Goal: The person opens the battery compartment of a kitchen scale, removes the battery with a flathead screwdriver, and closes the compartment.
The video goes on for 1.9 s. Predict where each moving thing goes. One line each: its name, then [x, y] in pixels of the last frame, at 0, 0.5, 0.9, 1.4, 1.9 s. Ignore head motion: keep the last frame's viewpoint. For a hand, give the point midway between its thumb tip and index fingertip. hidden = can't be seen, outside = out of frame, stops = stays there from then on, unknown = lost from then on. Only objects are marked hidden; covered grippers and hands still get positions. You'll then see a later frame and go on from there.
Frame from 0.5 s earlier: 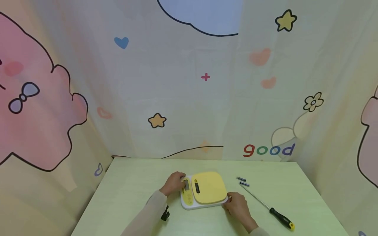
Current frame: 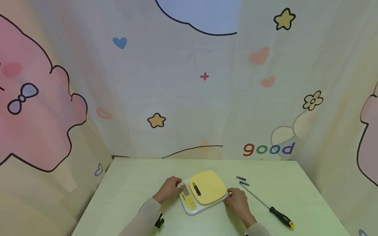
left hand: [185, 182] [184, 188] [184, 193] [186, 201] [188, 206]
right hand: [226, 191] [224, 187] [221, 185] [221, 180] [218, 177]

